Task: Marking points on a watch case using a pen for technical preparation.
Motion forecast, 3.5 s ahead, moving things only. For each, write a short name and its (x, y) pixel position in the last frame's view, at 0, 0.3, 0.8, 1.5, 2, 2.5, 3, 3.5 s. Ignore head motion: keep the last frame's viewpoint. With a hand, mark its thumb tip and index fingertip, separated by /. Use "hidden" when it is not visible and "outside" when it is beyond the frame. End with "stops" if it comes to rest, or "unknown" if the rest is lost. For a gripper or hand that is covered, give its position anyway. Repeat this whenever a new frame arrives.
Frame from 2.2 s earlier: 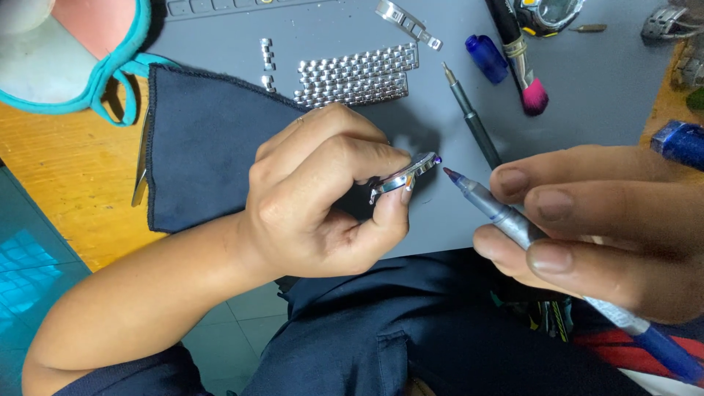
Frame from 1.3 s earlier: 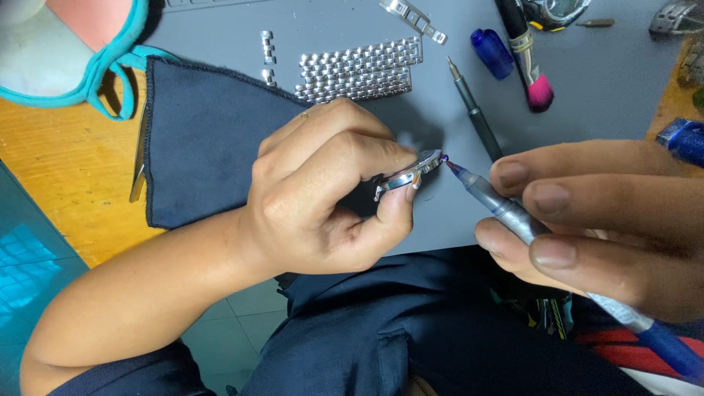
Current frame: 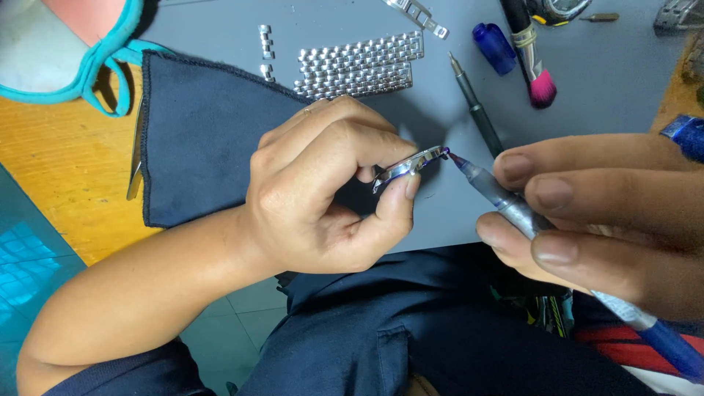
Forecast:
right hand: (483, 230)/(554, 252) (485, 234)/(547, 241) (490, 230)/(535, 201) (493, 230)/(539, 230) (485, 237)/(544, 252) (488, 238)/(551, 254) (492, 238)/(549, 255) (491, 239)/(557, 254)

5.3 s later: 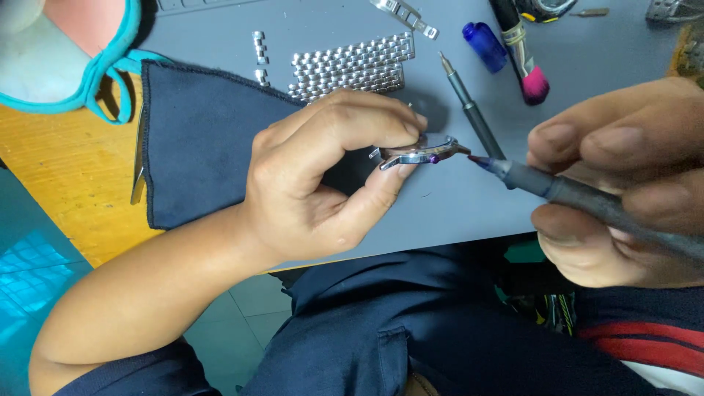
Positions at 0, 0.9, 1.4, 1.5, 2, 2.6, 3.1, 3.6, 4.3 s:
silver watch case with blue-inked rim: (420, 151) (407, 174) (432, 157) (434, 154) (393, 177) (401, 166) (406, 162) (403, 158) (412, 157)
blue and silver marker pen: (600, 205) (675, 177) outside (672, 117) (682, 135) (599, 246) (590, 240) (590, 238) outside
left hand: (409, 160)/(410, 136) (385, 190)/(409, 159) (422, 180)/(420, 159) (422, 178)/(421, 157) (365, 168)/(408, 158) (376, 160)/(408, 152) (384, 160)/(415, 149) (382, 155)/(413, 144) (397, 162)/(422, 150)
right hand: (595, 163)/(567, 155) (687, 278)/(648, 183) (566, 141)/(615, 144) (546, 142)/(574, 139) unknown

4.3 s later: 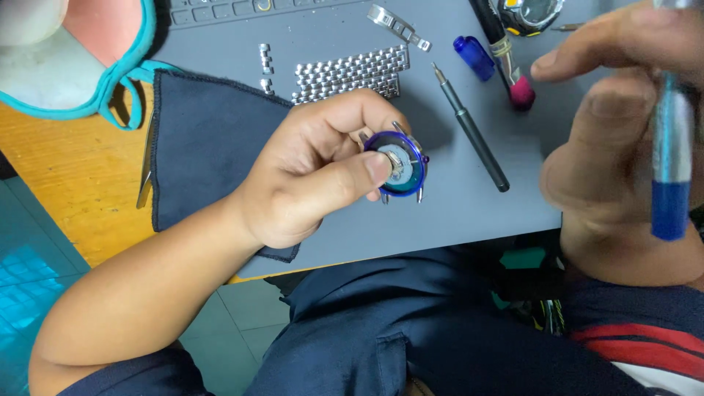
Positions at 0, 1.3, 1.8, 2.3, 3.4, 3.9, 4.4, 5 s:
silver watch case with blue-inked rim: (395, 164) (374, 132) (362, 139) (407, 172) (405, 151) (407, 150) (406, 153) (408, 171)
blue and silver marker pen: (673, 116) (541, 60) (506, 92) (611, 108) (667, 52) (659, 52) (662, 70) (623, 102)
left hand: (383, 168)/(403, 158) (367, 141)/(372, 118) (358, 149)/(361, 125) (403, 183)/(410, 161) (403, 168)/(407, 144) (405, 167)/(409, 143) (405, 170)/(408, 148) (394, 178)/(417, 163)
right hand: (610, 99)/(605, 35) (531, 88)/(520, 83) (501, 137)/(493, 116) (601, 133)/(658, 61) outside/(689, 69) outside/(687, 63) (699, 102)/(662, 59) (642, 105)/(613, 62)

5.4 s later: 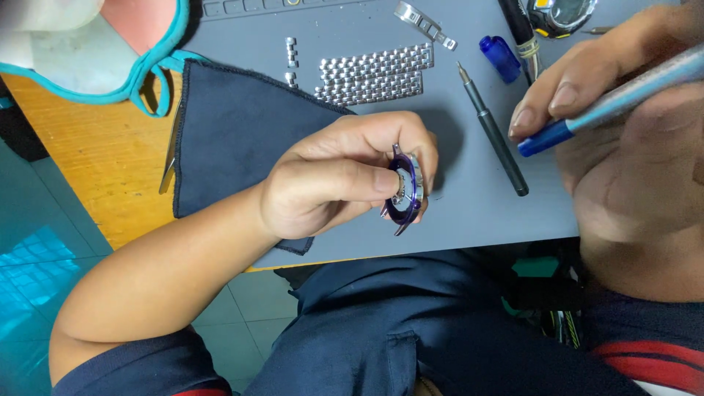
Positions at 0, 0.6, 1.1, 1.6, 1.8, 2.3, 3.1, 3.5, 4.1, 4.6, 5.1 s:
silver watch case with blue-inked rim: (405, 188) (416, 158) (419, 146) (416, 136) (422, 140) (425, 138) (420, 144) (425, 140) (425, 150) (416, 150) (423, 171)
blue and silver marker pen: (627, 97) (602, 196) (577, 197) (535, 171) (606, 129) (600, 79) (611, 106) (536, 114) (517, 124) (651, 145) (628, 137)
left hand: (385, 184)/(423, 183) (404, 160)/(423, 158) (404, 147)/(424, 140) (407, 142)/(421, 134) (413, 149)/(427, 132) (420, 160)/(426, 135) (420, 164)/(418, 138) (419, 160)/(421, 136) (422, 168)/(423, 142) (421, 164)/(418, 145) (424, 177)/(415, 156)
right hand: (663, 96)/(623, 39) (546, 188)/(572, 168) (512, 187)/(517, 166) (467, 176)/(496, 150) (557, 152)/(586, 98) (591, 103)/(580, 55) (611, 113)/(605, 66) (460, 181)/(513, 133) (462, 173)/(492, 143) (574, 156)/(635, 105) (622, 202)/(563, 178)

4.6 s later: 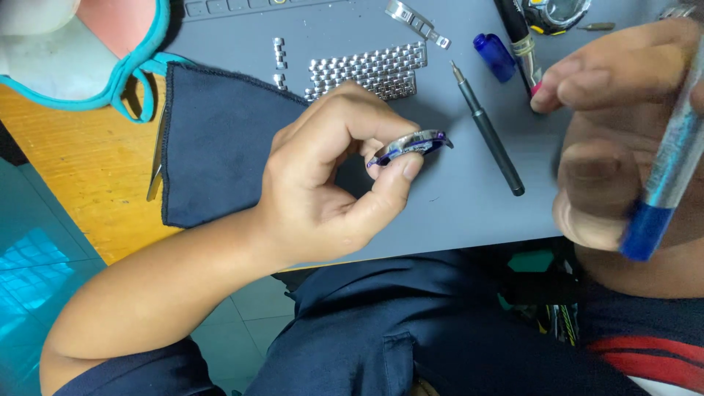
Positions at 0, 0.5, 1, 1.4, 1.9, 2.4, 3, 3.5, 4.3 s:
silver watch case with blue-inked rim: (409, 146) (417, 170) (424, 170) (426, 172) (426, 172) (426, 173) (428, 174) (427, 175) (420, 178)
blue and silver marker pen: (680, 143) (650, 131) (580, 230) (566, 246) (564, 244) (563, 244) (563, 243) (561, 247) (563, 231)
left hand: (415, 161)/(411, 142) (418, 176)/(407, 154) (414, 181)/(416, 160) (413, 179)/(418, 161) (415, 180)/(417, 162) (414, 183)/(417, 162) (416, 183)/(419, 164) stops
right hand: (586, 151)/(668, 98) (640, 206)/(572, 174) (578, 279)/(557, 212) (521, 283)/(553, 225) (526, 273)/(553, 219) (516, 271)/(549, 222) (529, 285)/(549, 223) (535, 293)/(545, 228) (552, 273)/(542, 208)

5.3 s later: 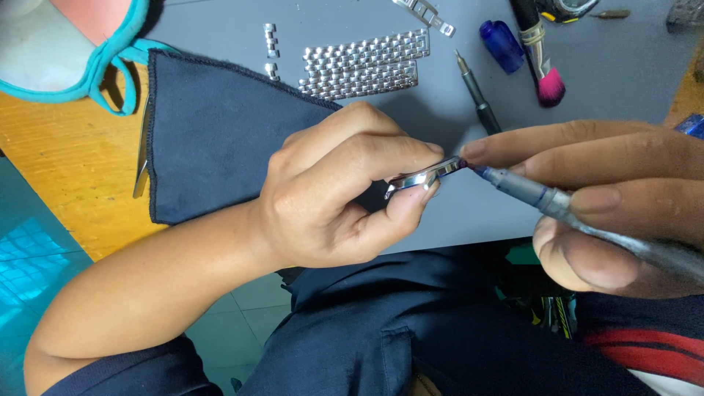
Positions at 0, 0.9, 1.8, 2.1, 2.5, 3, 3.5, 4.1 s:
silver watch case with blue-inked rim: (427, 174) (436, 175) (424, 166) (422, 159) (420, 185) (422, 183) (426, 185) (427, 177)
blue and silver marker pen: (594, 223) (601, 219) (598, 215) (614, 205) (618, 203) (600, 226) (598, 226) (620, 203)
left hand: (431, 179)/(431, 154) (424, 180)/(437, 154) (429, 173)/(429, 149) (415, 174)/(423, 146) (406, 182)/(433, 172) (409, 182)/(431, 171) (416, 188)/(430, 173) (422, 183)/(430, 168)
right hand: (533, 227)/(579, 213) (587, 251)/(585, 200) (583, 247)/(579, 202) (610, 253)/(617, 188) (615, 220)/(604, 185) (513, 204)/(581, 198) (527, 213)/(575, 202) (558, 201)/(617, 181)

